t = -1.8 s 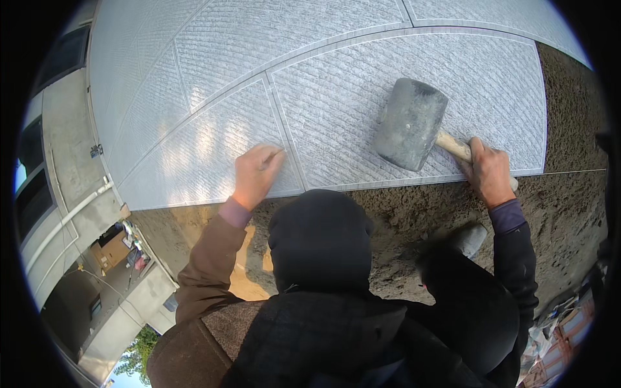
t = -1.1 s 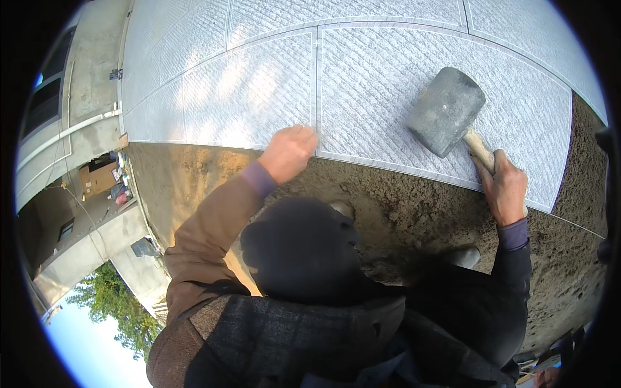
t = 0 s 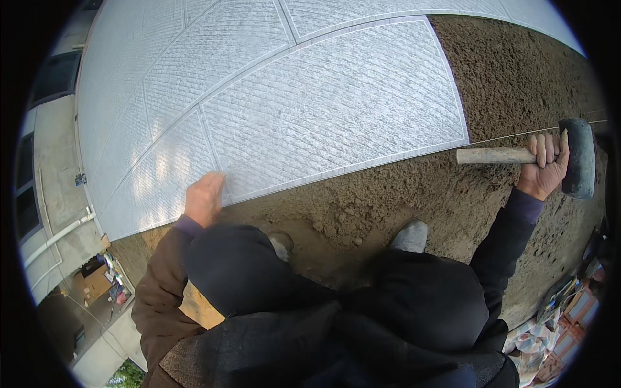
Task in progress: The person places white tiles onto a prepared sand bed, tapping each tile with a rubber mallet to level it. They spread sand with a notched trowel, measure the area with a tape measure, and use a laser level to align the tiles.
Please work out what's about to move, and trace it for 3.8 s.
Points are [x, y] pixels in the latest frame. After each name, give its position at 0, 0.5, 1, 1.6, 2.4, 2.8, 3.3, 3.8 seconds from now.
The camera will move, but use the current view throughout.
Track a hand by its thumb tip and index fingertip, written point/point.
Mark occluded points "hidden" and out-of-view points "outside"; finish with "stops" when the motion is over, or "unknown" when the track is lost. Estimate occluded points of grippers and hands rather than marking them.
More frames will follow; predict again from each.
rubber mallet with wooden handle: [569, 158] [565, 140] [559, 119] [557, 115] [389, 123] [302, 133] [305, 123] [315, 61]
left hand: [221, 184]/[225, 175] [318, 152]/[305, 80] [313, 146]/[303, 80] [307, 144]/[302, 79] [303, 195]/[284, 160] [308, 201]/[283, 164] [293, 188]/[275, 154] [264, 94]/[236, 77]
right hand: [564, 136]/[558, 159] [563, 117]/[556, 136] [554, 98]/[549, 116] [550, 90]/[548, 107] [377, 148]/[387, 146] [305, 158]/[335, 167] [303, 153]/[331, 154] [315, 91]/[342, 103]

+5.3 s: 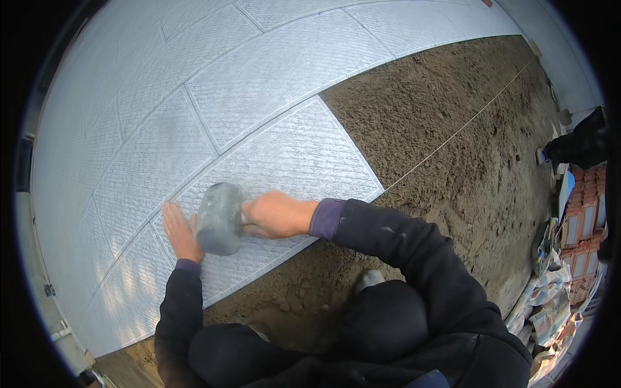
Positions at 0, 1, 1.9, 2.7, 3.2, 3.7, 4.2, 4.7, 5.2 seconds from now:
rubber mallet with wooden handle: [224, 219] [239, 234] stops
left hand: [192, 217]/[171, 202] [181, 224]/[167, 208] [177, 228]/[164, 212] [184, 220]/[169, 204] [254, 370]/[234, 341] outside outside unknown
right hand: [247, 230]/[254, 219] [328, 102]/[331, 101] [384, 71]/[389, 70] [387, 186]/[385, 186] [320, 357]/[338, 343] outside unknown

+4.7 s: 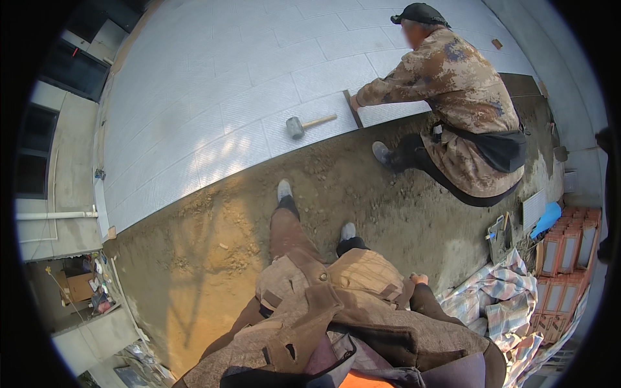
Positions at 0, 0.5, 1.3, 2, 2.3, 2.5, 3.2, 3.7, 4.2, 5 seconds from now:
rubber mallet with wooden handle: [300, 126] [300, 126] [300, 126] [300, 126] [300, 126] [300, 126] [300, 126] [299, 134] [310, 140] [391, 148]
left hand: [275, 277]/[276, 275] [288, 281]/[289, 278] [291, 286]/[293, 284] [294, 287]/[296, 286] [294, 287]/[296, 287] [293, 290]/[295, 290] [306, 190]/[300, 190] [329, 189]/[320, 188] [328, 191]/[320, 189] [368, 151]/[383, 159]
right hand: [410, 273]/[412, 278] [410, 252]/[409, 258] [411, 262]/[411, 266] [412, 264]/[413, 269] [416, 260]/[417, 263] [415, 253]/[413, 257] [341, 155]/[347, 158] [309, 136]/[307, 130] [312, 143]/[319, 149] [396, 161]/[401, 166]

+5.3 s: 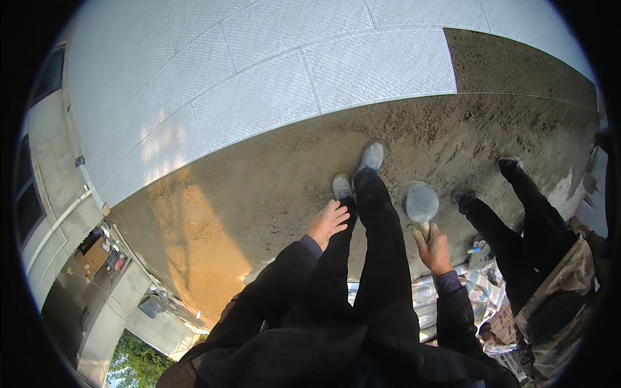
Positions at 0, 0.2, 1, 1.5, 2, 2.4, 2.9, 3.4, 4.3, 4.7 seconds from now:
rubber mallet with wooden handle: [422, 208] [447, 188] [438, 78] [433, 52] [425, 86] [425, 109] [426, 80] [417, 58] [413, 82] [415, 87]
left hand: [333, 201]/[338, 204] [338, 178]/[330, 167] [358, 49]/[345, 32] [351, 49]/[340, 32] [349, 47]/[340, 31] [349, 45]/[339, 30] [367, 81]/[356, 63] stops
right hand: [414, 233]/[425, 235] [440, 209]/[447, 219] [442, 95]/[442, 109] [432, 65]/[424, 80] [423, 103]/[420, 113] [423, 123]/[424, 133] [433, 93]/[427, 105] [431, 69]/[441, 77] [423, 92]/[425, 108] [426, 94]/[427, 110]

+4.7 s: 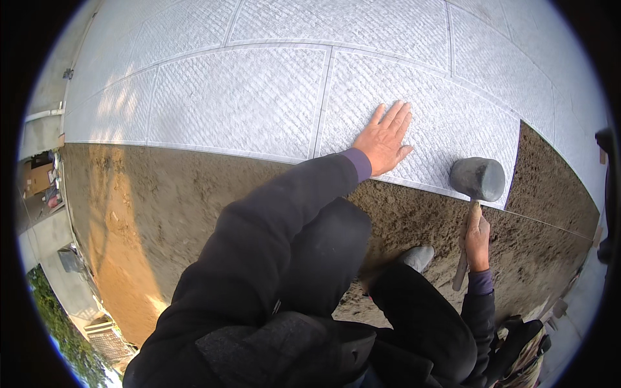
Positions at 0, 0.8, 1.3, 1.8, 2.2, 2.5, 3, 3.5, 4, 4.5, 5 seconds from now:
rubber mallet with wooden handle: [477, 186] [503, 179] [496, 151] [479, 152] [453, 223] [448, 227] [486, 160] [469, 137] [474, 185] [458, 166] [465, 177]
left hand: [411, 148]/[410, 113] [437, 111]/[435, 76] [437, 112]/[436, 75] [429, 107]/[431, 74] unknown
right hand: [481, 202]/[467, 223] [499, 206]/[480, 221] [495, 167]/[477, 187] [479, 176]/[461, 196] [452, 245]/[440, 254] [446, 244]/[434, 254] [484, 181]/[467, 198] [468, 162]/[453, 181] [468, 213]/[452, 231] [460, 196]/[446, 217] [459, 215]/[447, 227]

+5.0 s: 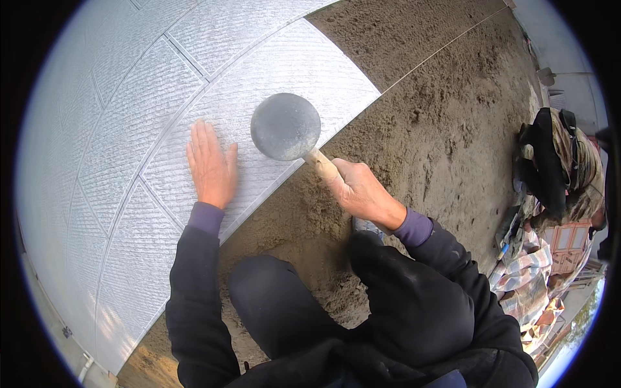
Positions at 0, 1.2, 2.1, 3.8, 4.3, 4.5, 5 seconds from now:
rubber mallet with wooden handle: [293, 134] [270, 85] [272, 87] [239, 83] [240, 88] stops
left hand: [233, 147]/[207, 125] [238, 126]/[211, 110] [174, 92]/[173, 95] [198, 133]/[172, 126] [199, 130]/[172, 126] [200, 129]/[172, 125] [203, 125]/[175, 123]
right hand: [321, 168]/[336, 181] [291, 106]/[311, 128] [295, 108]/[312, 128] [276, 96]/[298, 91] [224, 28]/[232, 22] [180, 36]/[180, 35] [177, 40]/[179, 40]

